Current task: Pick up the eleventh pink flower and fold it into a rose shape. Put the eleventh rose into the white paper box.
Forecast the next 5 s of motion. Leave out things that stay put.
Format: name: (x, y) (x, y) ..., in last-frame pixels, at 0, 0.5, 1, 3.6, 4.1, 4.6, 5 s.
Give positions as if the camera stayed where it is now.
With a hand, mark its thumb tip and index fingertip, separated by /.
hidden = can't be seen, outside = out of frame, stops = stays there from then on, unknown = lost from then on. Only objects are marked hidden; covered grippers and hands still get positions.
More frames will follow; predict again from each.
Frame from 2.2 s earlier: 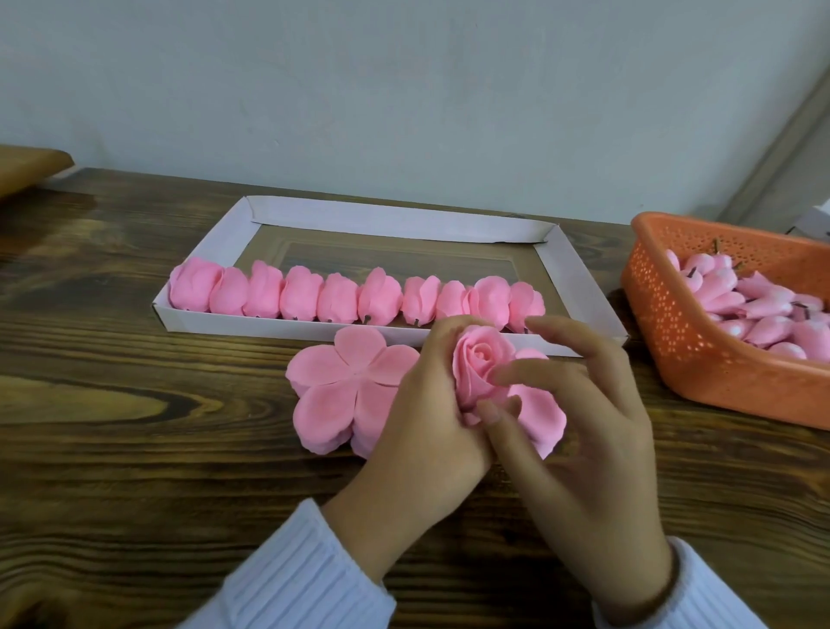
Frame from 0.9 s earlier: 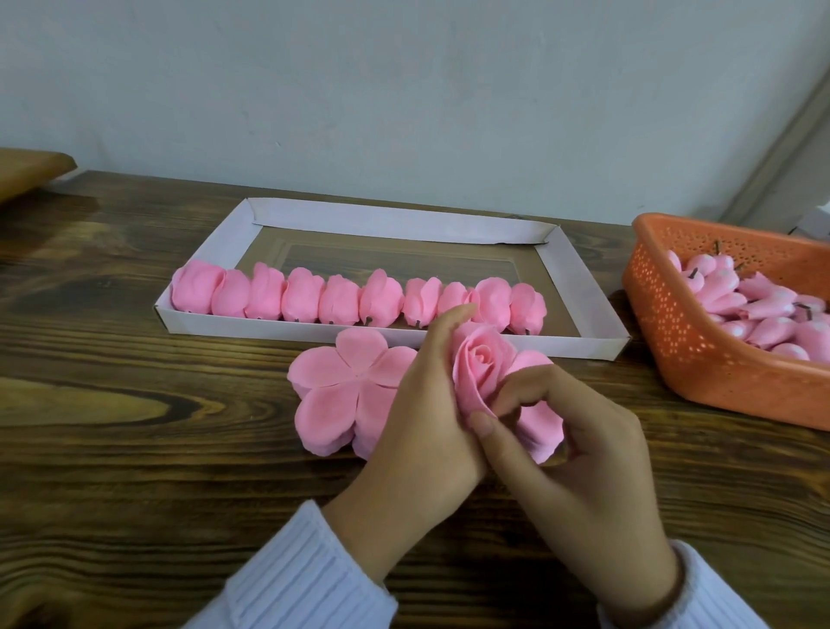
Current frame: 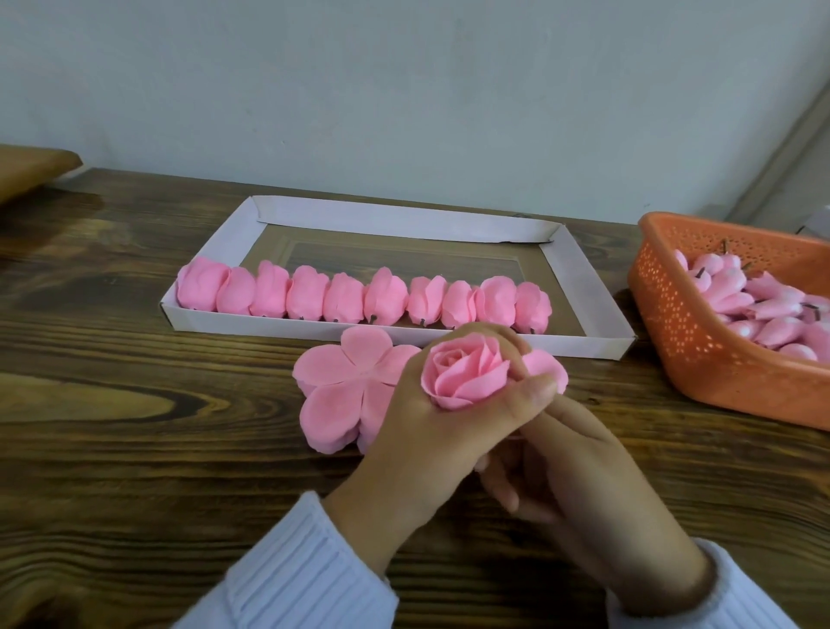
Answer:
pink foam rose: (464, 371) (460, 376) (475, 387) hidden hidden hidden (567, 298)
left hand: (555, 388)/(544, 389) (533, 367)/(531, 388) (573, 395)/(565, 381) unknown
right hand: (496, 395)/(475, 440) (496, 367)/(447, 379) (502, 384)/(433, 368) unknown

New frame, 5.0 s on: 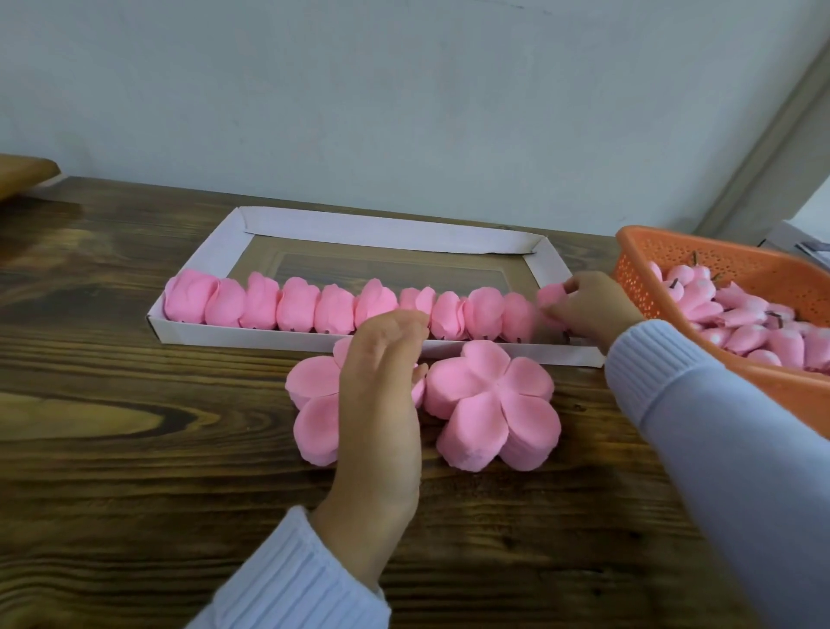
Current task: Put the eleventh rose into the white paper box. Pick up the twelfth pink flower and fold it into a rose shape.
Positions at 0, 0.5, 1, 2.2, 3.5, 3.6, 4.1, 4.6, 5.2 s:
pink foam rose: (552, 309) (545, 322) stops
pink flower bud with stem: hidden hidden hidden hidden hidden hidden (696, 313) (749, 231) (613, 325)
left hand: (415, 330)/(439, 320) (429, 338)/(442, 332) (435, 339)/(455, 340) (433, 342)/(445, 336) (433, 347)/(440, 339) (433, 347)/(443, 340) (436, 350)/(451, 342) (436, 348)/(451, 346) (468, 374)/(478, 363)
right hand: (547, 300)/(551, 309) (539, 300)/(541, 310) (534, 310)/(532, 305) (697, 343)/(679, 345) (688, 341)/(674, 340) (686, 338)/(682, 325) (679, 316)/(699, 333) (742, 234)/(735, 239) (628, 319)/(583, 322)

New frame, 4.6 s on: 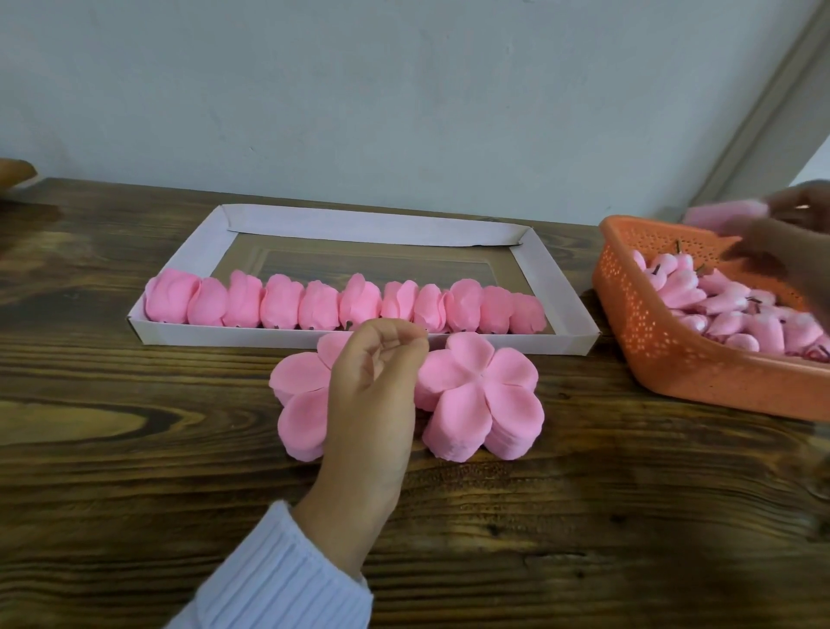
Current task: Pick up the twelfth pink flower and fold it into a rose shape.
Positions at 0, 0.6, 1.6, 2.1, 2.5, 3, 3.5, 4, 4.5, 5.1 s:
pink flower bud with stem: (726, 215) (592, 312) (574, 331) stops
left hand: (418, 340)/(431, 337) (449, 364)/(459, 353) (429, 367)/(442, 354) (443, 367)/(453, 365) (447, 354)/(449, 365) (431, 359)/(453, 342) (439, 365)/(460, 358) (430, 366)/(463, 346) (439, 365)/(450, 356) (428, 374)/(456, 359)
right hand: (719, 219)/(713, 224) (607, 306)/(563, 310) (583, 319)/(552, 335) (584, 319)/(545, 333) (582, 321)/(544, 332) (582, 323)/(543, 332) (583, 324)/(541, 332) (581, 323)/(541, 337) (580, 321)/(555, 338) (580, 324)/(549, 340)

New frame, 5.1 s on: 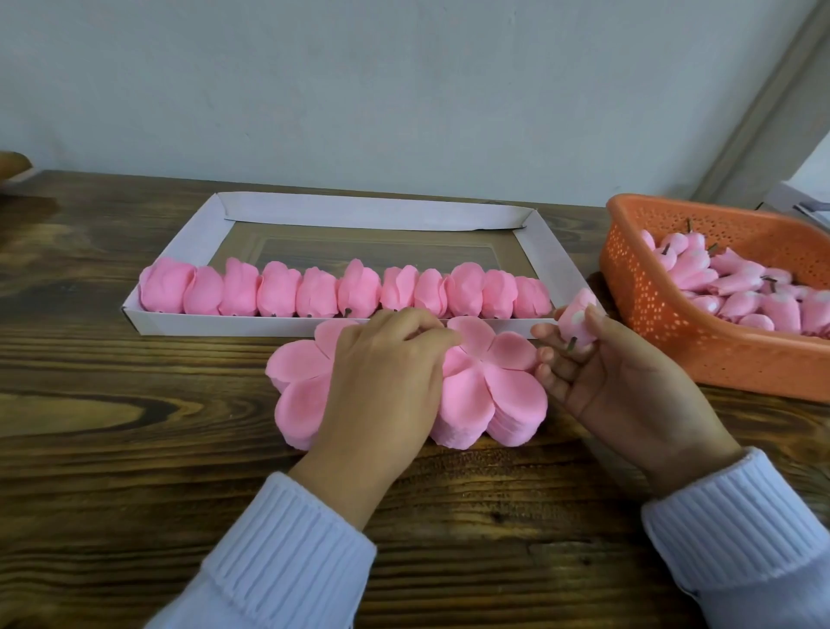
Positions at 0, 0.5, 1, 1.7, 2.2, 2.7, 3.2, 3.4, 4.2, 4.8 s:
pink flower bud with stem: (578, 318) (579, 319) (579, 319) (577, 319) (577, 318) (583, 312) (540, 342) (539, 344) (529, 352) (521, 347)
pink five-petal sheet: (480, 362) (480, 362) (480, 362) (480, 362) (474, 358) (475, 360) (474, 360) (472, 360) (472, 360) (519, 349)
left hand: (428, 361)/(457, 345) (429, 365)/(457, 350) (422, 362)/(452, 348) (426, 368)/(454, 352) (431, 336)/(426, 344) (427, 313)/(433, 340) (432, 320)/(440, 340) (434, 320)/(443, 339) (447, 317)/(447, 348) (482, 324)/(456, 229)
right hand: (586, 306)/(553, 323) (587, 306)/(562, 324) (585, 304)/(561, 324) (582, 306)/(561, 322) (573, 321)/(550, 320) (563, 327)/(557, 315) (513, 359)/(514, 328) (511, 363)/(514, 327) (505, 366)/(512, 336) (513, 365)/(511, 347)

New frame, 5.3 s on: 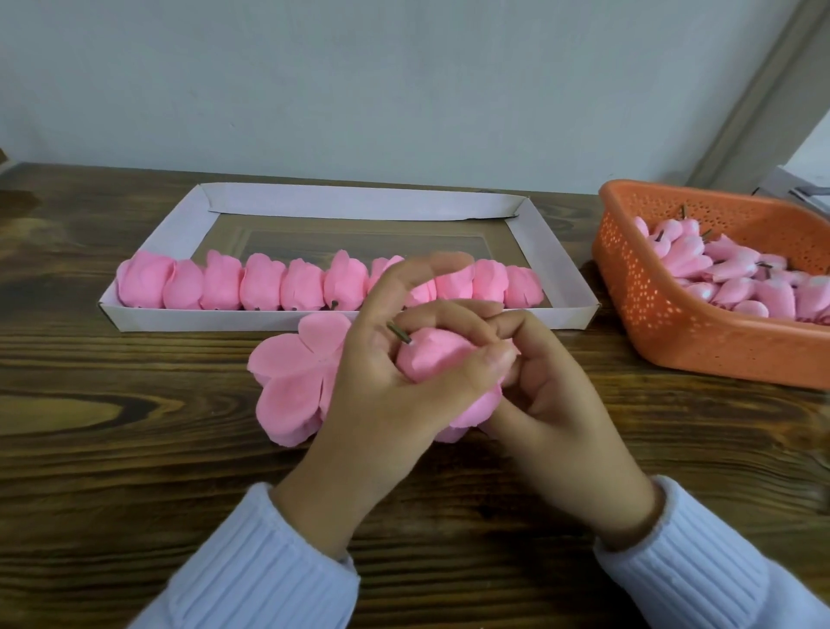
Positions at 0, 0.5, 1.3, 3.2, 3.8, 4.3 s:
pink flower bud with stem: (442, 366) (427, 343) (478, 378) (554, 367) (581, 339) (579, 339)
pink five-petal sheet: (445, 370) (427, 343) (477, 378) (554, 367) (581, 339) (579, 339)
left hand: (513, 351)/(484, 262) (475, 332)/(451, 276) (523, 389)/(496, 253) (542, 409)/(546, 280) (291, 314)/(292, 302) (297, 321)/(312, 307)
right hand: (453, 385)/(463, 356) (489, 347)/(492, 313) (491, 347)/(479, 351) (483, 363)/(478, 363) (519, 334)/(528, 336) (518, 336)/(526, 327)

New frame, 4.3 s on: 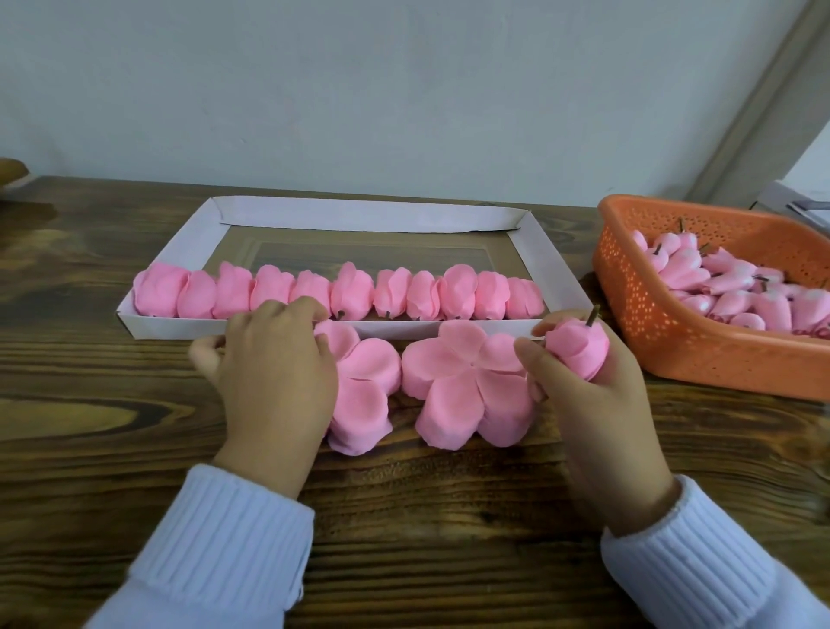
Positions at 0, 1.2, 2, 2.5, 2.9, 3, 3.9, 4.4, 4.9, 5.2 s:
pink flower bud with stem: (577, 349) (580, 348) (581, 348) (568, 345) (512, 381) (509, 381) (518, 374) (514, 376) (515, 368) (481, 363)
pink five-petal sheet: (577, 349) (580, 348) (581, 348) (568, 345) (512, 381) (509, 381) hidden hidden hidden hidden
pink five-petal sheet: (345, 376) (322, 330) (378, 320) (388, 337) (467, 329) (482, 330) (510, 361) (508, 367) (508, 362) (479, 361)
left hand: (305, 330)/(320, 317) (292, 270)/(295, 302) (368, 292)/(382, 294) (399, 317)/(408, 326) (456, 339)/(449, 312) (463, 348)/(471, 314) (465, 364)/(498, 274) (493, 350)/(485, 315) (493, 345)/(476, 317) (454, 332)/(450, 302)
right hand: (518, 346)/(525, 337) (523, 341)/(529, 330) (524, 345)/(531, 337) (527, 337)/(529, 306) (464, 390)/(474, 363) (456, 393)/(482, 381) (477, 412)/(474, 374) unknown

